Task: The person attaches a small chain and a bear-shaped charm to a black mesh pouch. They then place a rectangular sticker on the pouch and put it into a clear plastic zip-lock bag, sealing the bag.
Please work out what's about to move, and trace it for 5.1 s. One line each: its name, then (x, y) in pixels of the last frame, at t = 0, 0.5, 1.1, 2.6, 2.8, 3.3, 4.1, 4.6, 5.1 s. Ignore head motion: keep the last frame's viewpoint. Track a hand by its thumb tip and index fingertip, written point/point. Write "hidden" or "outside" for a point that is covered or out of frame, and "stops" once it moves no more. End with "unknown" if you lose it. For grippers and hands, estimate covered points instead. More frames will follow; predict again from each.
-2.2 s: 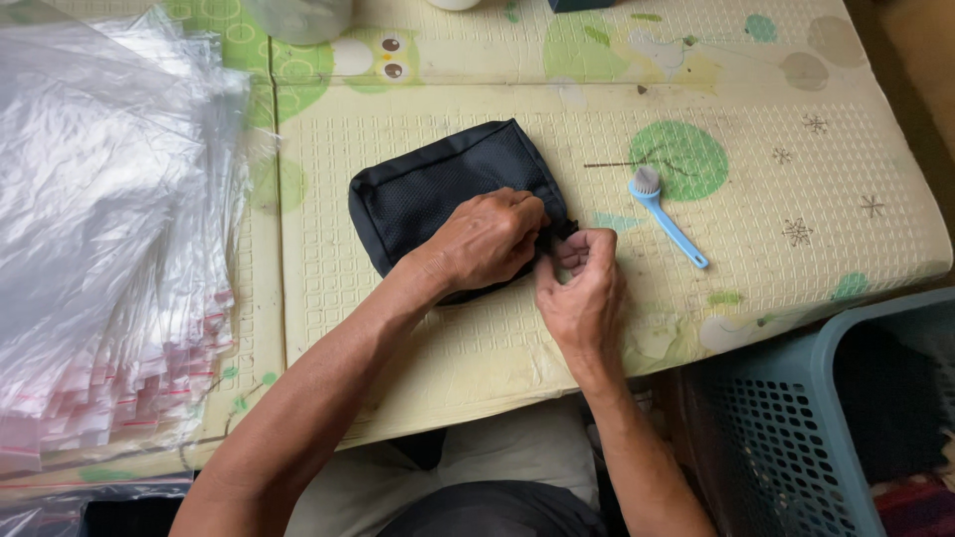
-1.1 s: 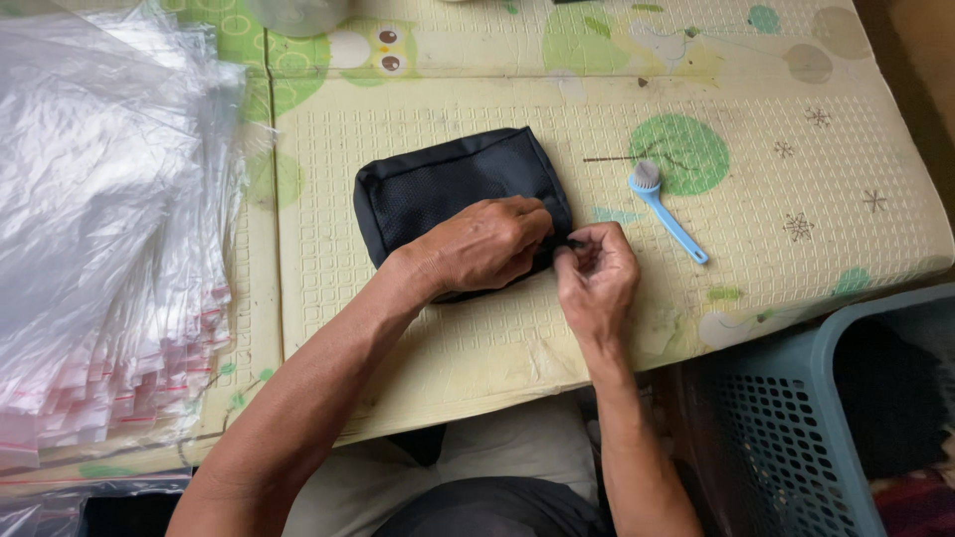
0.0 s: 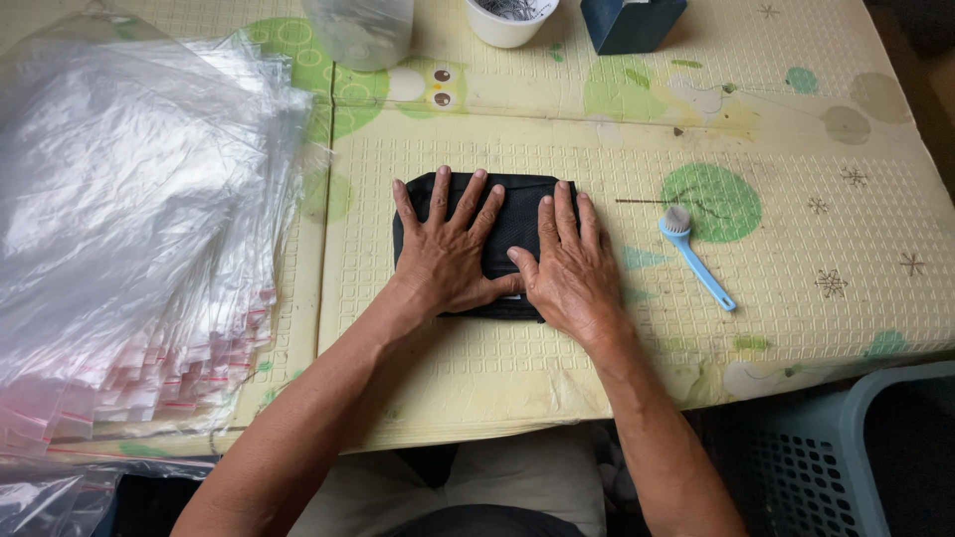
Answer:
small metal ball chain: hidden hidden hidden (480, 96) (502, 133) (510, 168) stops
left hand: (525, 283)/(500, 190) (532, 282)/(502, 191) (556, 220)/(508, 138) (487, 112)/(491, 105) (504, 144)/(507, 133) (507, 149)/(509, 150) (505, 148)/(506, 142) (506, 143)/(509, 135) (505, 143)/(507, 129)
right hand: (509, 255)/(546, 202) (512, 256)/(548, 202) outside (509, 142)/(512, 147) (535, 109)/(539, 79) (527, 140)/(517, 133) (510, 163)/(511, 153) stops

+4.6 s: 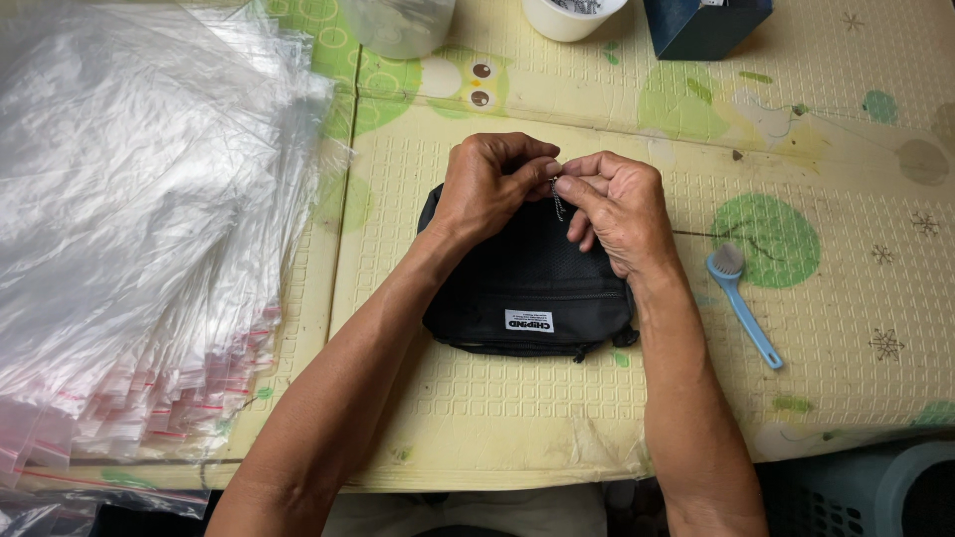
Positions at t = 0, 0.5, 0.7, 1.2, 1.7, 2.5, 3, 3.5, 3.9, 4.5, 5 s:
small metal ball chain: (557, 194) (553, 194) (554, 194) (548, 190) (556, 192) (546, 186) (550, 174) (556, 166) (563, 169) stops
left hand: (555, 165)/(559, 154) (553, 164)/(557, 148) (556, 160)/(557, 149) (548, 160)/(542, 140) (553, 173)/(539, 133) (535, 176)/(527, 151) (544, 170)/(535, 147) (553, 165)/(539, 151) (559, 158)/(546, 145) (554, 156)/(541, 146) (563, 168)/(551, 147)
right hand: (557, 182)/(562, 174) (551, 186)/(557, 175) (552, 186)/(557, 174) (547, 189)/(551, 179) (557, 189)/(556, 181) (555, 195)/(553, 189) (551, 174)/(559, 167) (563, 166)/(564, 170) (571, 166)/(576, 173) (562, 168)/(569, 170) (574, 171)/(575, 184)

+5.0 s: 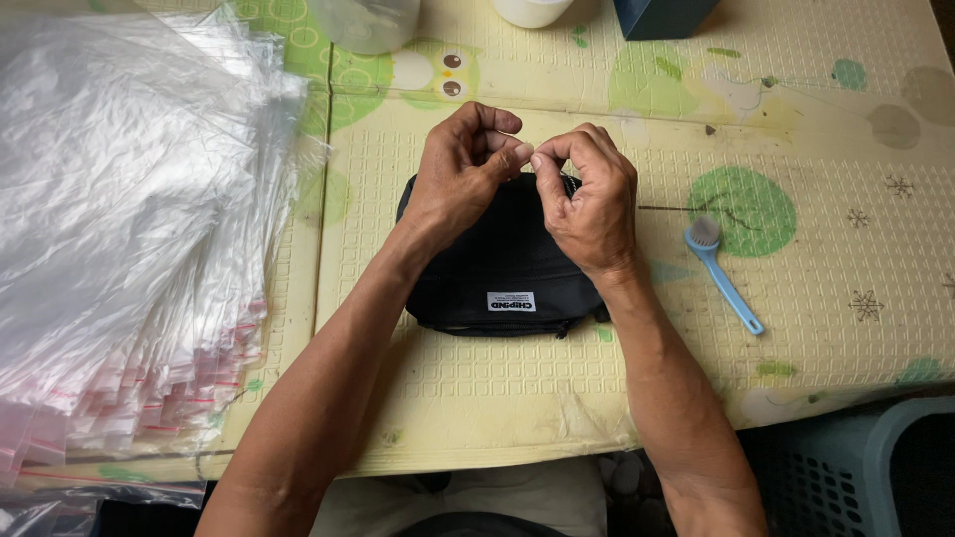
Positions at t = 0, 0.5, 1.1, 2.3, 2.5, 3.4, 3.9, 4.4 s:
small metal ball chain: (531, 151) (623, 270) (614, 304) (581, 322) (573, 322) (559, 323) stops
left hand: (531, 149)/(519, 130) (532, 183)/(526, 168) (578, 352)/(545, 329) (535, 302)/(534, 296) (538, 303)/(534, 295) (535, 304)/(536, 306) (542, 311)/(539, 314) (547, 316)/(542, 318)
right hand: (540, 150)/(542, 163) (624, 256)/(622, 266) (622, 301)/(621, 308) (586, 325)/(585, 326) (580, 324)/(576, 327) (565, 322)/(565, 329) stops

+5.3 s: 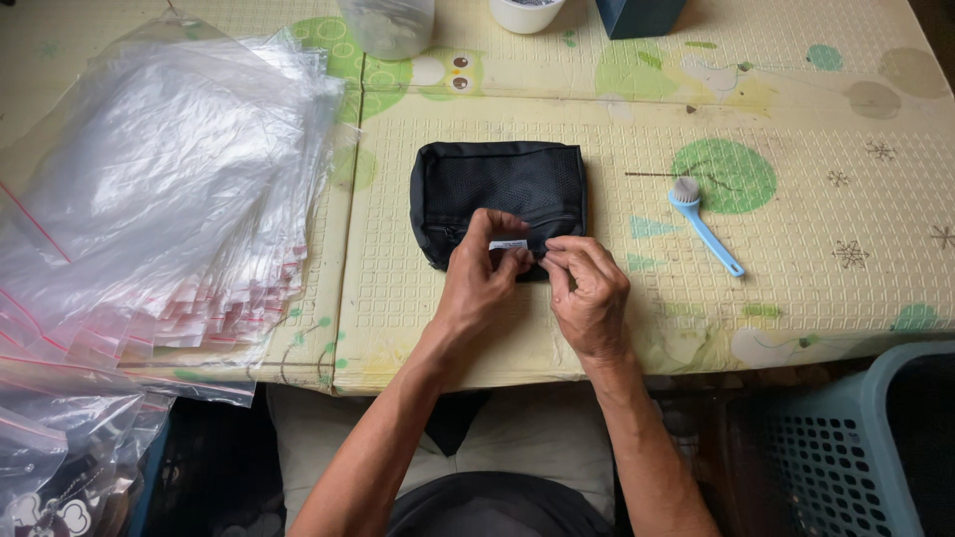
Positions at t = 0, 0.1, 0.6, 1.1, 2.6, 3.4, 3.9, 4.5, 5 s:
right hand: (544, 253)/(547, 260) (544, 252)/(546, 259) (542, 252)/(546, 257) (548, 251)/(554, 245) (565, 253)/(567, 259) (538, 246)/(543, 244) (545, 261)/(547, 251) (543, 262)/(548, 254) (545, 254)/(543, 250)

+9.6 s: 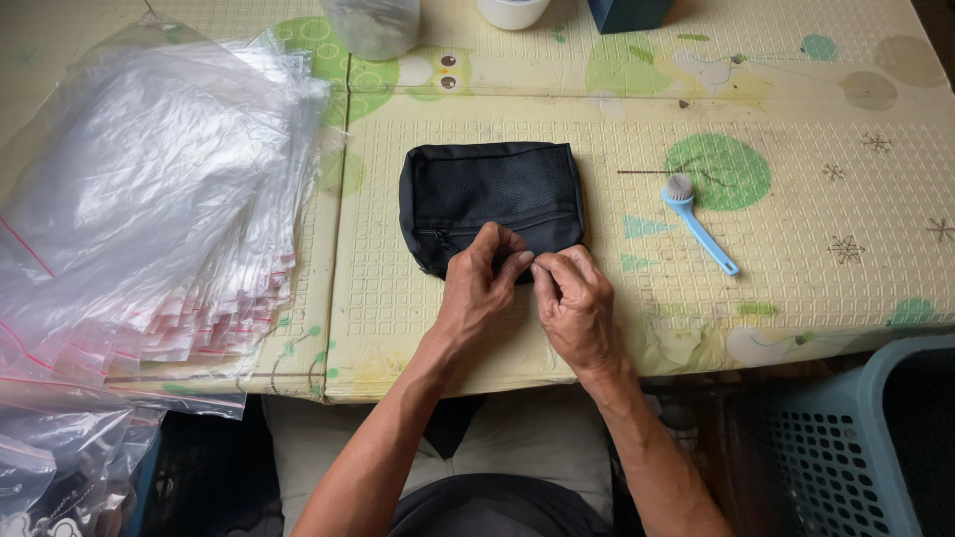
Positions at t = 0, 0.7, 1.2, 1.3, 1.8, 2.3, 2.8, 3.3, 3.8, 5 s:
brown and white bear charm: hidden hidden hidden hidden hidden hidden (516, 187) (496, 239) (504, 243) (537, 255)
left hand: (530, 252)/(521, 251) (530, 258)/(519, 246) (521, 243)/(511, 228) (472, 155)/(466, 147) outside unknown

